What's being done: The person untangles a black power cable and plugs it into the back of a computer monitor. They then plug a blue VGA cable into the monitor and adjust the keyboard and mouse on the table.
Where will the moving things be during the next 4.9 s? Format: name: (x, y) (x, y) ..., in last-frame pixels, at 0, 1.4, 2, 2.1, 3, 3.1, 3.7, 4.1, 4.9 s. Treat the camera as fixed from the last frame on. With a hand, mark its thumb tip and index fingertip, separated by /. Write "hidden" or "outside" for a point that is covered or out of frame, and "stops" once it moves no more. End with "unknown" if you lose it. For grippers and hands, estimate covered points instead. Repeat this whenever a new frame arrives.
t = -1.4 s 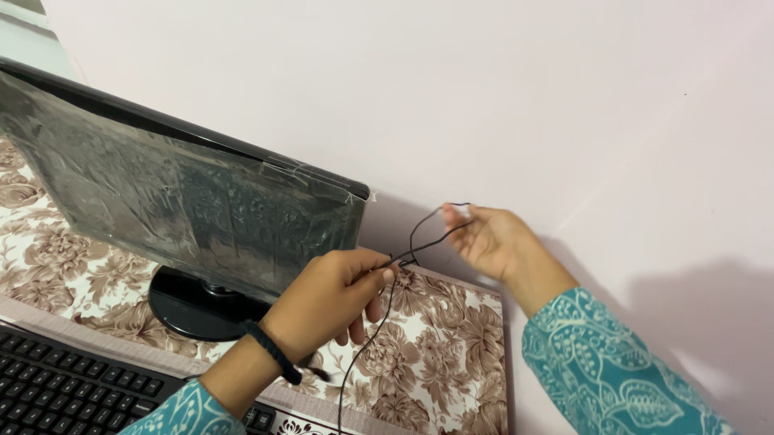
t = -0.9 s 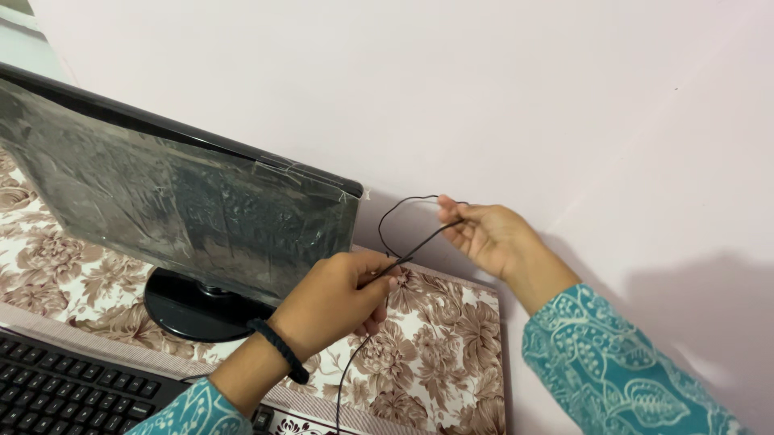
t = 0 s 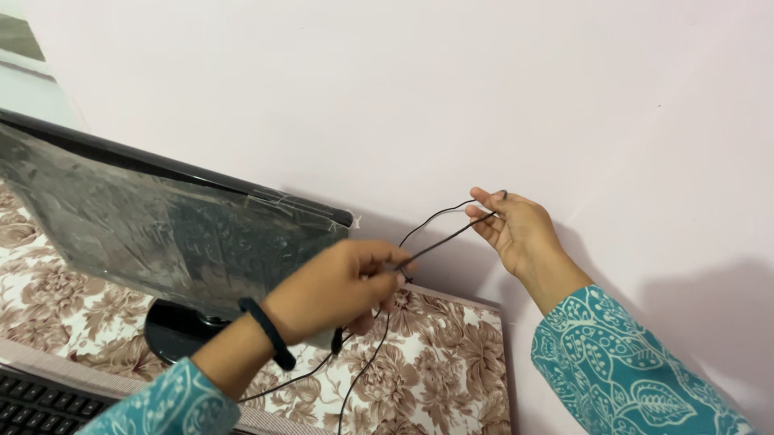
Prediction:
black computer monitor: (169, 236) (169, 236) (169, 236) (169, 236) (194, 251) (193, 253) (168, 268) (69, 322) (64, 423)
black power cable: (447, 237) (391, 211) (398, 201) (399, 197) (347, 210) (346, 212) (345, 253) (251, 319) (215, 347)
left hand: (399, 279)/(414, 266) (393, 195)/(423, 174) (373, 183)/(372, 170) (361, 181)/(351, 177) (192, 167)/(206, 151) (191, 169)/(207, 153) (142, 198)/(144, 152) outside outside
right hand: (497, 197)/(494, 201) (407, 206)/(408, 156) (386, 203)/(375, 196) (386, 200)/(372, 198) (321, 213)/(308, 202) (323, 217)/(307, 209) (323, 260)/(304, 239) (220, 332)/(205, 305) (216, 354)/(207, 344)

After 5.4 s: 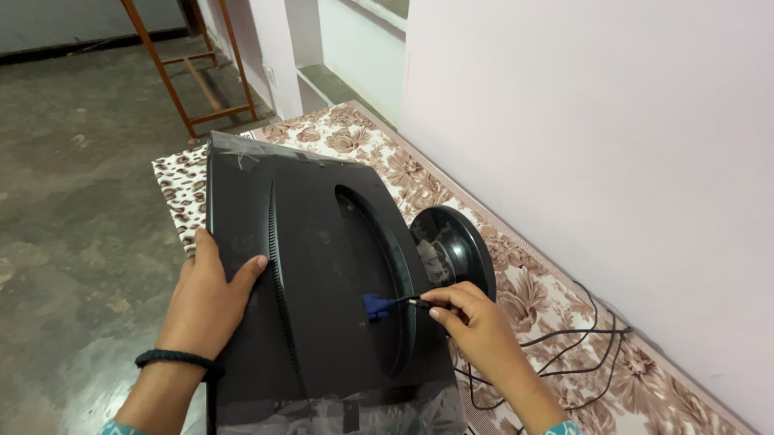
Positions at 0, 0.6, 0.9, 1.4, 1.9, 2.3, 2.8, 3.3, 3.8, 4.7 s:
black computer monitor: (327, 284) (307, 280) (299, 282) (299, 281) (297, 284) (298, 282) (288, 289) (277, 313) (265, 321) (263, 326)
black power cable: (433, 304) (375, 318) (361, 317) (362, 320) (360, 320) (358, 317) (347, 324) (324, 329) (314, 335) (299, 344)
left hand: (260, 259)/(199, 233) (244, 252)/(187, 222) (239, 250)/(185, 219) (242, 251)/(190, 221) (240, 252)/(188, 221) (240, 252)/(187, 220) (228, 257)/(180, 230) (207, 284)/(172, 265) (199, 298)/(169, 280) (197, 303)/(172, 287)
right hand: (433, 314)/(427, 300) (379, 322)/(372, 311) (362, 320)/(359, 313) (368, 323)/(361, 319) (364, 319)/(359, 312) (365, 318)/(358, 312) (353, 323)/(349, 318) (334, 334)/(330, 326) (325, 341)/(320, 330) (311, 341)/(305, 340)

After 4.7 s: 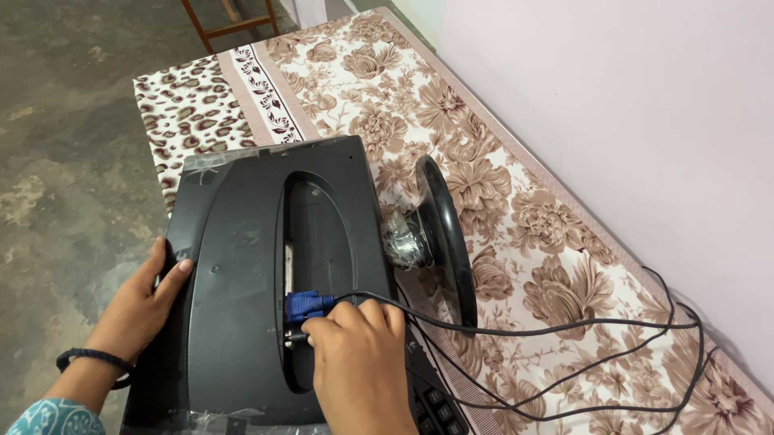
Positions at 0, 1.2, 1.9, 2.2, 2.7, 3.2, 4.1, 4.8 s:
black computer monitor: (269, 290) (273, 285) (272, 285) (273, 282) (274, 280) (269, 276) (302, 273) (372, 282)
black power cable: (300, 337) (314, 337) (313, 333) (314, 339) (322, 328) (309, 334) (359, 338) (476, 335)
left hand: (186, 264)/(161, 240) (190, 255)/(158, 229) (189, 251)/(155, 225) (189, 252)/(150, 223) (191, 252)/(156, 227) (189, 253)/(153, 226) (218, 235)/(167, 199) (263, 198)/(257, 146)
right hand: (316, 335)/(308, 333) (330, 329)/(324, 331) (325, 329)/(322, 325) (325, 338)/(320, 334) (339, 328)/(330, 325) (320, 331)/(314, 329) (362, 338)/(366, 327) (462, 335)/(460, 322)

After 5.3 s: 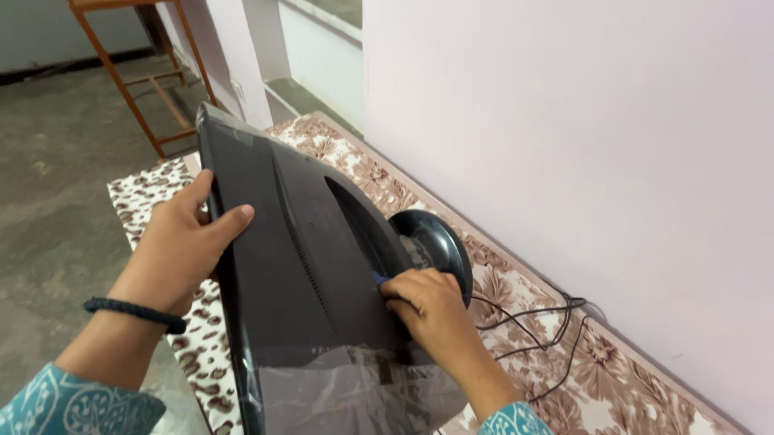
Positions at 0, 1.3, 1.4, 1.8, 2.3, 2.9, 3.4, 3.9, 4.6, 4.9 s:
black computer monitor: (329, 275) (328, 271) (332, 269) (338, 264) (336, 267) (330, 277) (330, 274) (324, 273) (320, 265) (334, 256)
black power cable: (399, 300) (403, 301) (405, 298) (413, 294) (418, 296) (412, 298) (415, 297) (415, 300) (413, 302) (423, 294)
left hand: (246, 210)/(228, 180) (256, 208)/(247, 189) (262, 205)/(249, 183) (268, 194)/(256, 185) (265, 198)/(251, 188) (269, 200)/(253, 185) (268, 199)/(251, 188) (267, 197)/(247, 190) (262, 195)/(248, 190) (276, 183)/(263, 165)
right hand: (389, 305)/(385, 293) (395, 304)/(392, 292) (397, 302)/(393, 291) (405, 299)/(400, 285) (407, 302)/(400, 287) (406, 304)/(398, 289) (406, 302)/(402, 289) (402, 305)/(396, 287) (403, 310)/(397, 296) (410, 297)/(405, 286)

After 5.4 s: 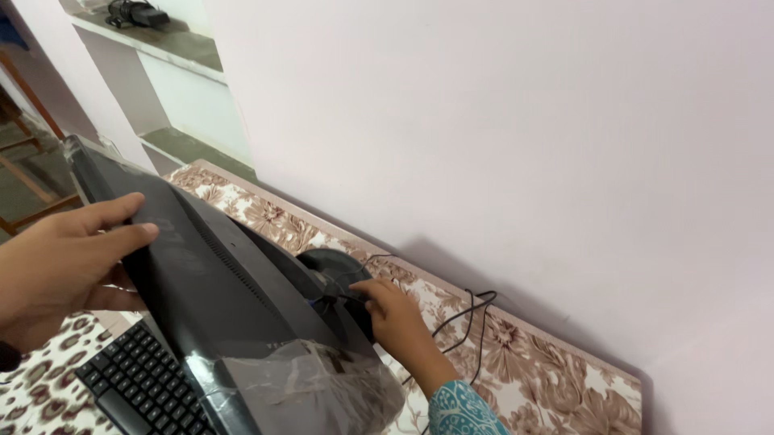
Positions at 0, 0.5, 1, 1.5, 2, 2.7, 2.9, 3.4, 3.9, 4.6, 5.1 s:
black computer monitor: (248, 300) (261, 283) (283, 243) (317, 239) (272, 254) (248, 297) (247, 299) (194, 309) (170, 348) (134, 381) (125, 378)
black power cable: (357, 298) (356, 287) (418, 324) (418, 324) (410, 343) (410, 300) (371, 306) (316, 320) (266, 357) (189, 401) (183, 405)
left hand: (151, 230)/(124, 206) (188, 199)/(178, 185) (223, 168)/(226, 175) (262, 152)/(255, 167) (196, 161)/(204, 180) (188, 213)/(129, 159) (192, 215)/(180, 179) (126, 250)/(114, 222) (79, 291)/(68, 265) (58, 347)/(35, 312) (56, 348)/(31, 316)
right hand: (369, 303)/(354, 286) (368, 290)/(352, 280) (419, 299)/(411, 299) (437, 334)/(431, 331) (433, 367)/(431, 359) (400, 305)/(391, 295) (379, 318)/(365, 306) (317, 327)/(307, 315) (275, 360)/(276, 353) (200, 400)/(200, 396) (191, 403)/(192, 402)

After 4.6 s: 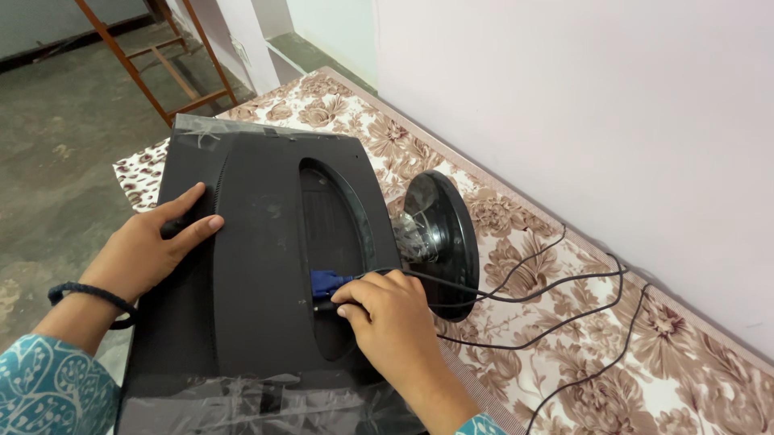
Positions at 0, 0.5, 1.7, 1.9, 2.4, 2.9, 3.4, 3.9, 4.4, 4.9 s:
black computer monitor: (272, 272) (264, 267) (269, 271) (273, 272) (284, 264) (288, 259) (318, 255) (338, 233) (381, 200) (480, 166)
black power cable: (330, 307) (323, 308) (335, 308) (426, 283) (379, 287) (469, 263) (416, 276) (491, 249) (574, 224) hidden
left hand: (219, 223)/(201, 187) (216, 224)/(197, 190) (222, 227)/(198, 196) (227, 224)/(201, 193) (217, 204)/(199, 176) (222, 202)/(207, 173) (247, 191)/(229, 159) (243, 152)/(236, 124) (316, 91)/(313, 87) (421, 49)/(411, 70)
right hand: (339, 309)/(339, 304) (329, 308)/(329, 308) (338, 319)/(341, 303) (339, 314)/(335, 306) (398, 280)/(406, 268) (363, 297)/(353, 288) (458, 248)/(451, 243) (574, 238)/(554, 228) (624, 220)/(590, 221) (730, 164)/(604, 155)

